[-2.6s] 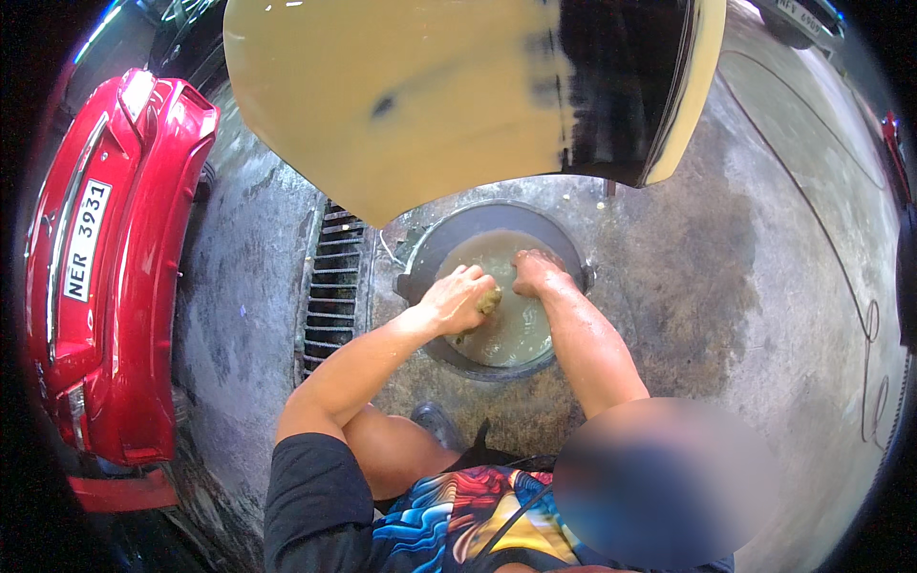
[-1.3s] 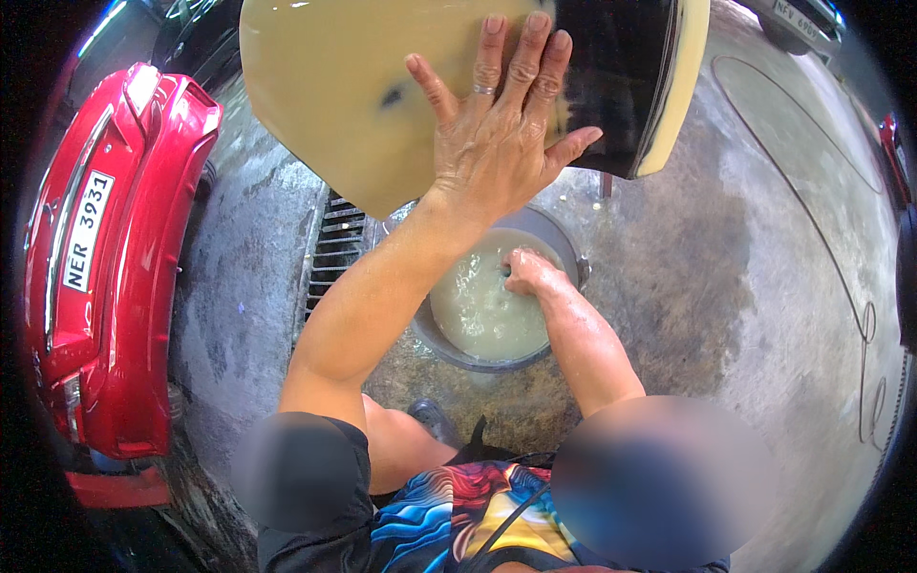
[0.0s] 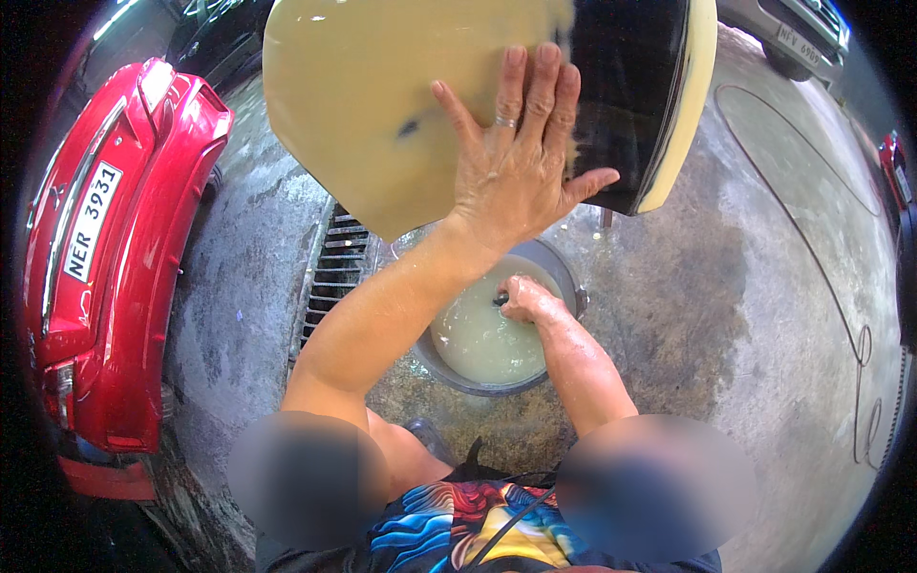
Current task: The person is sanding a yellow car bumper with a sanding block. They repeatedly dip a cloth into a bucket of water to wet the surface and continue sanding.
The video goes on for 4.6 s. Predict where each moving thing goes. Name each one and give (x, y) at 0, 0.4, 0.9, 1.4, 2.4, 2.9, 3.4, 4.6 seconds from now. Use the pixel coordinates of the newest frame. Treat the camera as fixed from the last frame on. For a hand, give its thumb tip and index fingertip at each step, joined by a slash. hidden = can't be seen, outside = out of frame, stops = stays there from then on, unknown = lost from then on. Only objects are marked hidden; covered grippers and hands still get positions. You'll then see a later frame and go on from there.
black sanding block: (502, 298) (505, 300) (503, 296) (494, 297) (475, 300) hidden hidden (654, 23)
left hand: (605, 181)/(567, 70) (597, 238)/(577, 142) (621, 133)/(578, 35) (523, 310)/(541, 287) (415, 293)/(409, 273) (399, 263)/(395, 255) (414, 196)/(435, 194) (290, 147)/(334, 122)
right hand: (513, 311)/(499, 293) (513, 308)/(500, 291) (514, 307)/(501, 289) (515, 307)/(503, 292) (488, 305)/(475, 295) (515, 292)/(505, 273) (524, 307)/(542, 298) (629, 28)/(673, 3)

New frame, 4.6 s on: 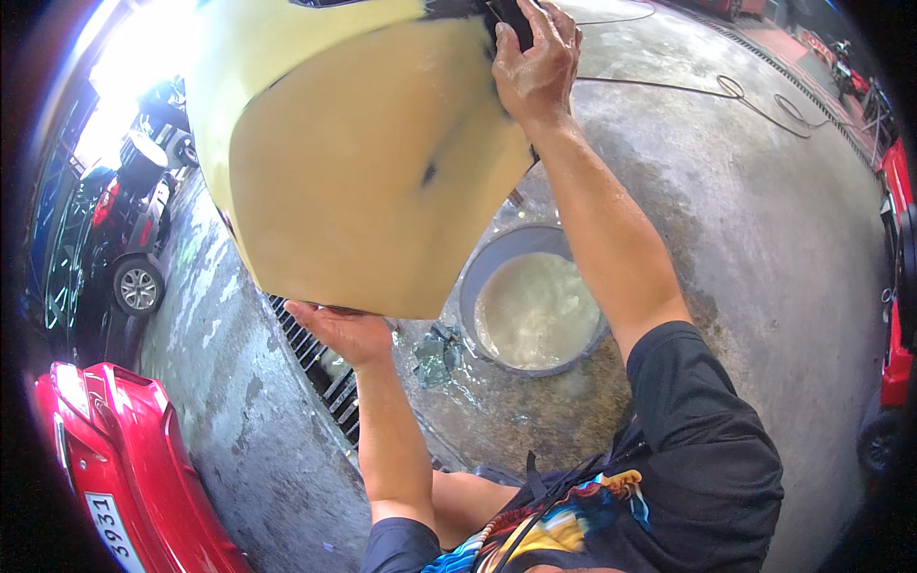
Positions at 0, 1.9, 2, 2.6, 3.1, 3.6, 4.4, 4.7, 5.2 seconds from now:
black sanding block: (513, 20) (504, 22) (490, 24) (449, 33) (406, 82) (375, 78) (400, 85) (483, 32) (471, 53)
left hand: (284, 308)/(302, 263) (285, 315)/(290, 273) (286, 315)/(291, 274) (287, 307)/(298, 261) (266, 322)/(297, 275) (217, 244)/(261, 227) (222, 206)/(267, 189) stops
right hand: (499, 32)/(518, 1) (466, 48)/(471, 17) (462, 47)/(469, 16) (433, 51)/(436, 18) (399, 102)/(397, 64) (401, 86)/(395, 55) (423, 81)/(430, 50) (451, 51)/(463, 22) (466, 54)/(472, 27)

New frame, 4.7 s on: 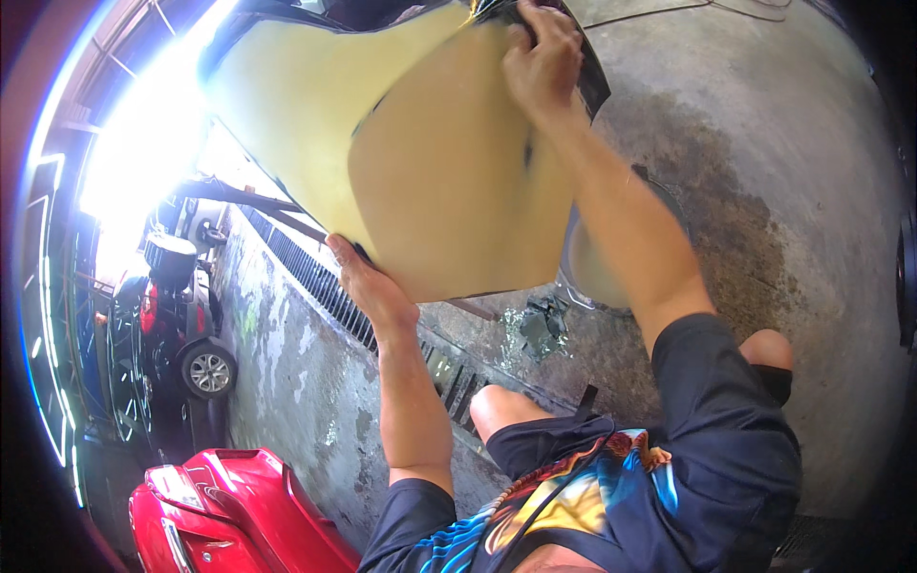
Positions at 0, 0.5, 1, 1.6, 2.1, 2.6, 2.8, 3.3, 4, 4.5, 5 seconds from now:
black sanding block: (521, 21) (512, 42) (512, 28) (489, 45) (520, 27) (528, 24) (547, 20) (478, 51) (505, 41) (430, 109) (415, 121)
right hand: (499, 44)/(500, 16) (508, 44)/(505, 19) (511, 35)/(509, 7) (493, 46)/(489, 20) (510, 25)/outside (521, 23)/outside (522, 19)/outside (484, 54)/(481, 28) (485, 54)/(489, 29) (448, 92)/(448, 63) (412, 146)/(408, 112)

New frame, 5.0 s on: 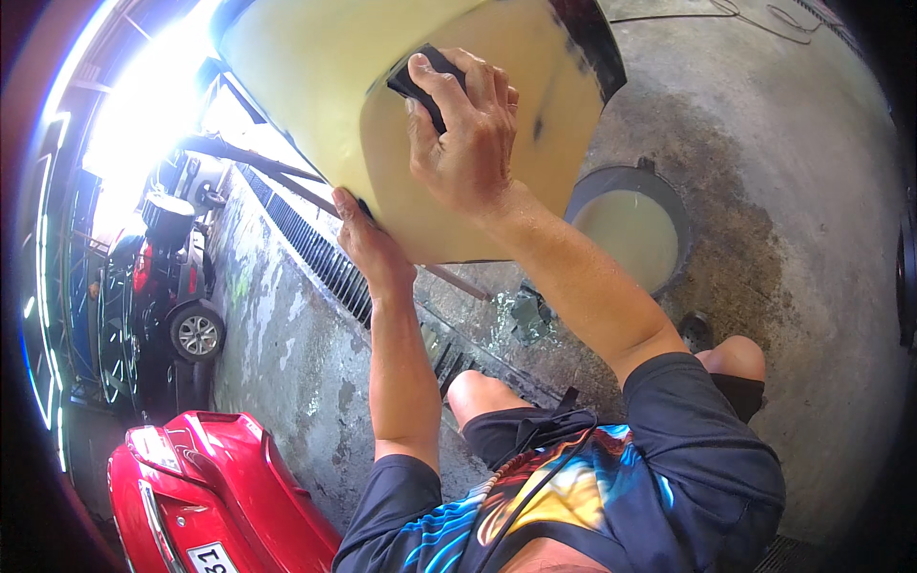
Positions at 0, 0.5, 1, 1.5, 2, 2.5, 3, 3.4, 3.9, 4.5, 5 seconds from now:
black sanding block: (428, 86) (507, 26) (403, 96) (454, 60) (515, 15) (406, 102) (415, 84) (451, 54) (443, 66) (405, 118) (397, 124)
right hand: (423, 110)/(422, 76) (489, 37)/(495, 18) (424, 82)/(424, 55) (462, 53)/(466, 28) (473, 38)/(484, 14) (420, 85)/(428, 59) (424, 83)/(430, 55) (437, 74)/(440, 51) (438, 102)/(435, 74) (414, 150)/(392, 134) (411, 167)/(388, 155)

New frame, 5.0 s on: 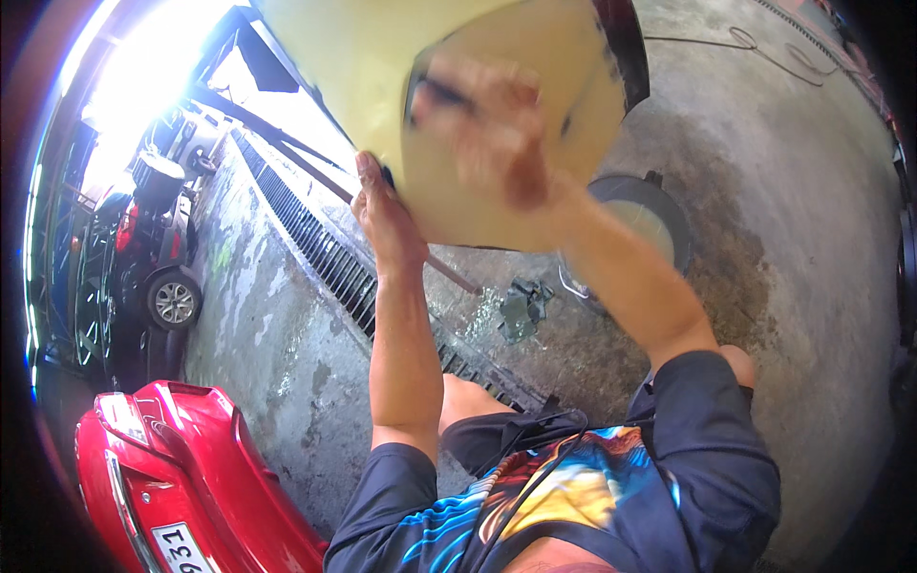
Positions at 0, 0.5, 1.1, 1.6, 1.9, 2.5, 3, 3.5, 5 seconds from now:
black sanding block: (437, 95) (454, 155) (593, 27) (567, 20) (606, 6) (582, 6) (552, 17) (604, 23) (612, 32)
left hand: (359, 158)/(397, 147) (353, 159)/(394, 147) (340, 165)/(369, 148) (336, 171)/(365, 151) (338, 173)/(365, 154) (338, 173)/(364, 152) (338, 173)/(362, 154) (337, 174)/(359, 154) (328, 177)/(347, 156)
right hand: (443, 141)/(423, 124) (464, 140)/(451, 125) (556, 40)/(566, 20) (548, 36)/(558, 16) (569, 9)/outside (572, 7)/outside (556, 13)/outside (579, 31)/(588, 12) (589, 46)/(599, 31)

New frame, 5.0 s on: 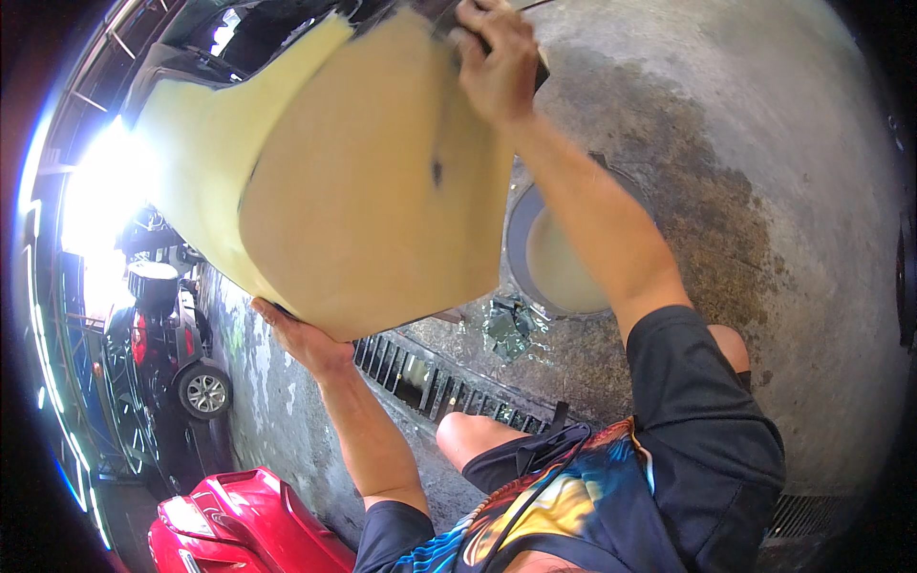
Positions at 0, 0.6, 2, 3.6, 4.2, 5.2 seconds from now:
black sanding block: (464, 27) (454, 20) (469, 14) (436, 44) (399, 50) (435, 3)
left hand: (251, 306)/(268, 268) (254, 306)/(272, 268) (391, 321)/(392, 266) (398, 328)/(400, 273) (400, 321)/(403, 271) (401, 314)/(406, 265)
right hand: (446, 56)/(446, 34) (440, 45)/(441, 20) (445, 42)/(443, 16) (432, 36)/(425, 11) (395, 66)/(381, 45) (397, 28)/(396, 3)

